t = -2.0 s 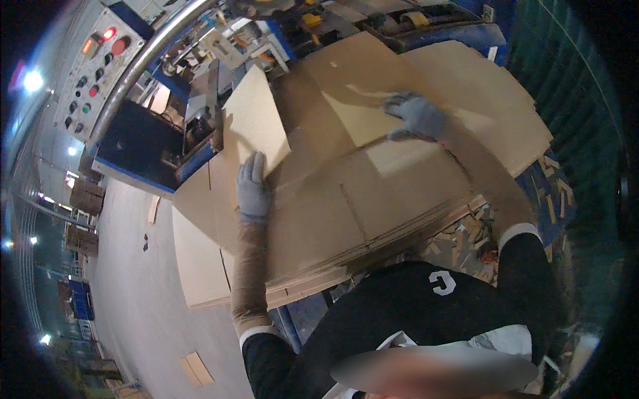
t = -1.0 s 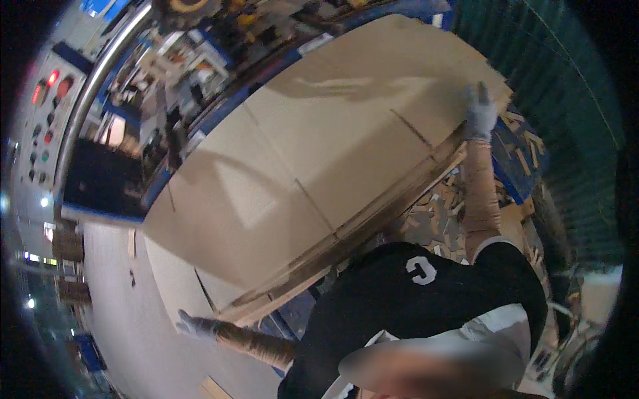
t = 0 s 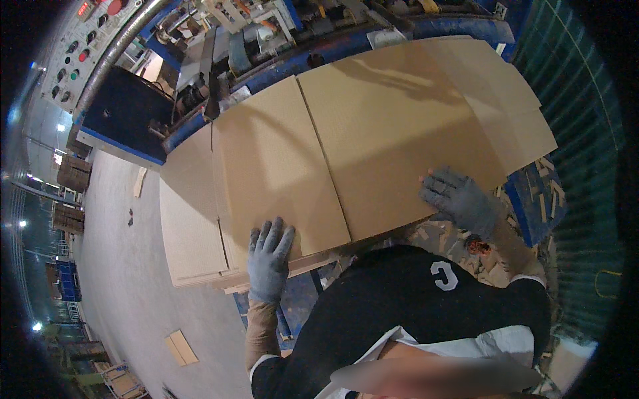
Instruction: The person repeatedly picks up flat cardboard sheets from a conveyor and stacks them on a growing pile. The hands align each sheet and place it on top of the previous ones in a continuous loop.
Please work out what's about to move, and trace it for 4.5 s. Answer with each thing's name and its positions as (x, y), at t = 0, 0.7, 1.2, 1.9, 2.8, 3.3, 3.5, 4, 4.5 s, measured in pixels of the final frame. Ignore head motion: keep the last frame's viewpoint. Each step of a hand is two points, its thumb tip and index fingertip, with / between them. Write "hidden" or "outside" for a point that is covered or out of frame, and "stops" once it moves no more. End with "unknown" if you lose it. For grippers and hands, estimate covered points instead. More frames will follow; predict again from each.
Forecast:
flat cardboard box blank: (339, 160) (323, 68) (338, 4) hidden hidden hidden hidden hidden hidden
flat cardboard box blank: (494, 105) (494, 105) (367, 130) (368, 147) (326, 96) (323, 68) (323, 68) (323, 68) hidden
flat cardboard box blank: hidden hidden hidden hidden (362, 164) (362, 164) (362, 164) (344, 148) (359, 152)
left hand: (282, 249)/(291, 226) (244, 121)/(234, 102) (186, 248)/(180, 263) (185, 270)/(178, 261) (259, 175)/(254, 147) (217, 178)/(185, 175) (193, 248)/(182, 262) (157, 287)/(157, 277) (174, 269)/(167, 261)
right hand: (435, 215)/(423, 192) (379, 88)/(379, 64) (517, 139)/(537, 145) (551, 152)/(556, 140) (407, 127)/(404, 96) (423, 93)/(433, 75) (501, 132)/(524, 127) (510, 128)/(521, 119) (554, 137)/(556, 124)

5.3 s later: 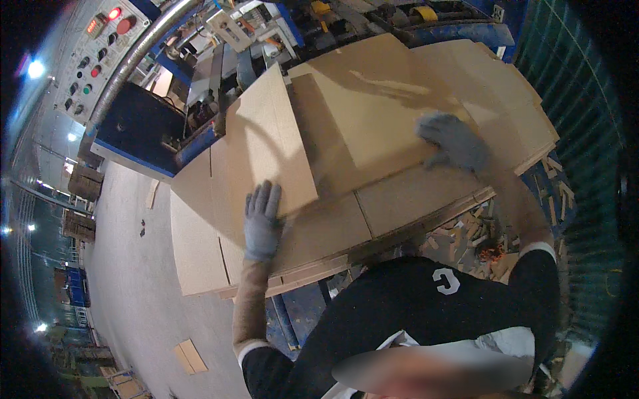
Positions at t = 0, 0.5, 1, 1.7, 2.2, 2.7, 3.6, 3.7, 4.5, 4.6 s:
flat cardboard box blank: (334, 135) (318, 51) hidden hidden hidden hidden hidden hidden hidden hidden
flat cardboard box blank: (359, 209) (359, 209) (350, 144) (361, 173) (347, 158) (318, 83) hidden hidden hidden hidden
flat cardboard box blank: hidden hidden hidden hidden (494, 111) (494, 111) (349, 150) (348, 151) (352, 165) (349, 163)
left hand: (279, 212)/(277, 185) (219, 169)/(203, 164) (185, 271)/(182, 286) (194, 278)/(188, 268) (287, 244)/(293, 219) (266, 142)/(246, 120) (159, 284)/(156, 285) (153, 289)/(151, 286) (293, 260)/(305, 234) (295, 253)/(308, 228)
right hand: (426, 165)/(419, 130) (425, 103)/(435, 84) (514, 139)/(525, 134) (529, 176)/(532, 152) (446, 205)/(436, 187) (379, 107)/(375, 87) (523, 139)/(534, 135) (525, 141)/(536, 138) (451, 217)/(433, 207) (448, 215)/(432, 201)

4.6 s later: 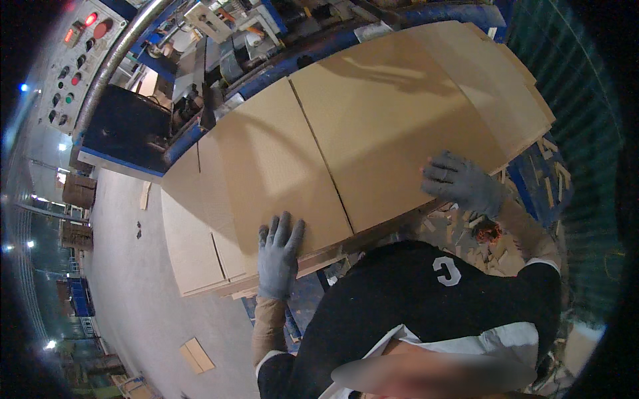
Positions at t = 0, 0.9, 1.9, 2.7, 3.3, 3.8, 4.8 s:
flat cardboard box blank: (339, 150) (303, 26) hidden hidden hidden hidden hidden
flat cardboard box blank: (489, 90) (489, 90) (353, 153) (324, 115) (305, 31) hidden hidden
flat cardboard box blank: hidden hidden hidden (354, 201) (354, 201) (351, 139) (318, 136)
left hand: (290, 245)/(301, 219) (184, 243)/(175, 260) (170, 272)/(173, 259) (274, 209)/(272, 179) (194, 216)/(180, 228) (181, 275)/(183, 278) (141, 263)/(145, 251)
right hand: (444, 198)/(428, 185) (492, 116)/(517, 105) (548, 108)/(551, 91) (406, 155)/(397, 121) (475, 104)/(495, 94) (486, 110)/(503, 103) (516, 50)/(518, 39)

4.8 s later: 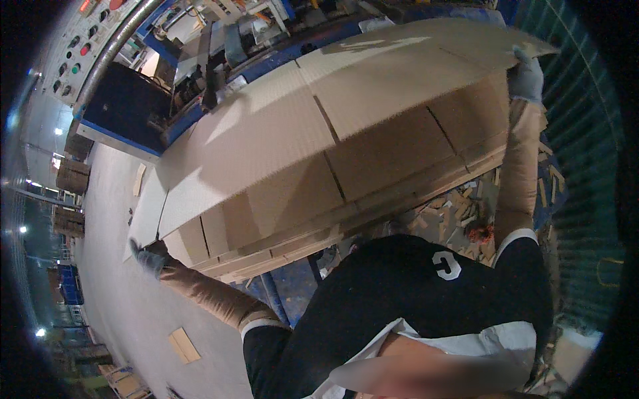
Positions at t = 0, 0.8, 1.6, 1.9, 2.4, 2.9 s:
flat cardboard box blank: (319, 110) (332, 130) (327, 132) (326, 129) (325, 114) (301, 46)
left hand: (131, 241)/(136, 229) (274, 222)/(280, 195) (216, 164)/(211, 163) (219, 156)/(210, 155) (267, 204)/(262, 176) (235, 105)/(220, 88)
right hand: (512, 47)/(515, 37) (446, 182)/(427, 172) (433, 62)/(431, 58) (414, 49)/(418, 51) (451, 156)/(443, 115) (399, 54)/(400, 41)

